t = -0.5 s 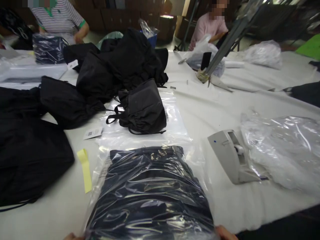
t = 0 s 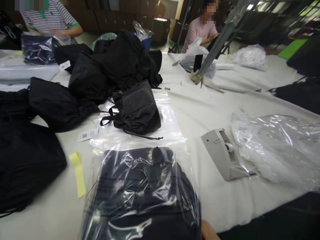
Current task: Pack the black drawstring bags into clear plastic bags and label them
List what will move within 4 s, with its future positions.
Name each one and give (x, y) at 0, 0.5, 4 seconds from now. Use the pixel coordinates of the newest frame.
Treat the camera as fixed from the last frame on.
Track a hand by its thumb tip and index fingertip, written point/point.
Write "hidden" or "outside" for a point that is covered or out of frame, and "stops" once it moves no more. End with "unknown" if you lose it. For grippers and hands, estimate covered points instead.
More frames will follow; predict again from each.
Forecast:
small black drawstring bag with tag: (137, 109) (137, 109) (9, 89)

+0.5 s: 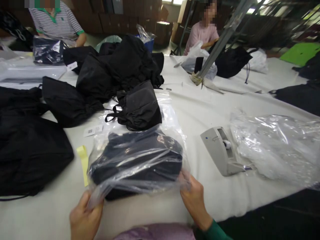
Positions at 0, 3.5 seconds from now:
small black drawstring bag with tag: (138, 107) (27, 88)
left hand: (97, 200)/(95, 204) (34, 78)/(46, 81)

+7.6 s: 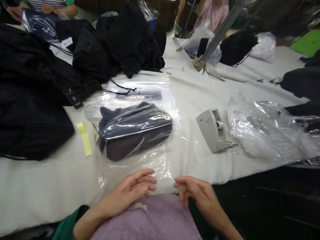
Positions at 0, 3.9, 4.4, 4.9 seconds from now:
clear plastic bag: (135, 145) (135, 145) (132, 142) (128, 144)
right hand: (188, 173)/(179, 173) (218, 198)/(211, 189) (186, 153)/(180, 133) (162, 163)/(153, 156)

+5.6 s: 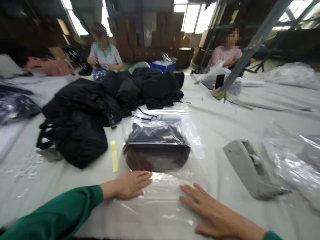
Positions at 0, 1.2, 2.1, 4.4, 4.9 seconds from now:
large black drawstring bag: (157, 148) (157, 148) (157, 139) hidden (154, 148)
clear plastic bag: (157, 170) (153, 160) (153, 149) hidden (146, 148)
left hand: (143, 187)/(151, 179) (119, 203)/(127, 202) (125, 146)/(123, 148) unknown
right hand: (196, 227)/(179, 195) (196, 210)/(191, 211) (186, 141)/(186, 135) (276, 182)/(272, 188) (290, 209)/(284, 207)

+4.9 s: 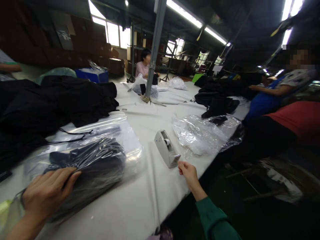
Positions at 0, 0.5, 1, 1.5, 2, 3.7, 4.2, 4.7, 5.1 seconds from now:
large black drawstring bag: (82, 173) (89, 170) (87, 171) (81, 170) (86, 169) hidden hidden (89, 171) (78, 172)
clear plastic bag: (84, 175) (85, 173) (81, 175) (72, 175) (77, 172) hidden hidden (88, 175) (69, 180)
piece of clear tape: (178, 162) (181, 160) (133, 172) (99, 153) (94, 147) hidden hidden hidden hidden
piece of clear tape: hidden hidden hidden hidden hidden hidden (179, 160) (176, 162) (49, 201)
right hand: (186, 162)/(185, 162) (179, 161)/(180, 163) (133, 172)/(135, 173) (103, 159)/(107, 158) (105, 157)/(97, 145) (176, 150)/(176, 154) (181, 159)/(181, 162) (173, 166)/(174, 167) (50, 206)/(62, 200)

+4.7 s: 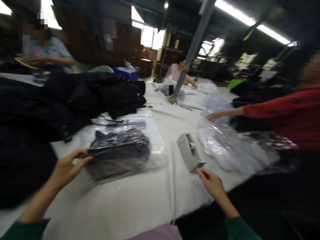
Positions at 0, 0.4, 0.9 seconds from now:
large black drawstring bag: (119, 153) (108, 153) (108, 153)
clear plastic bag: (121, 155) (109, 155) (109, 156)
piece of clear tape: (198, 167) (104, 164) (94, 149)
left hand: (91, 157)/(87, 156) (86, 156)/(84, 157) (90, 158)/(89, 144)
right hand: (195, 170)/(195, 172) (106, 167)/(111, 166) (99, 152)/(104, 151)

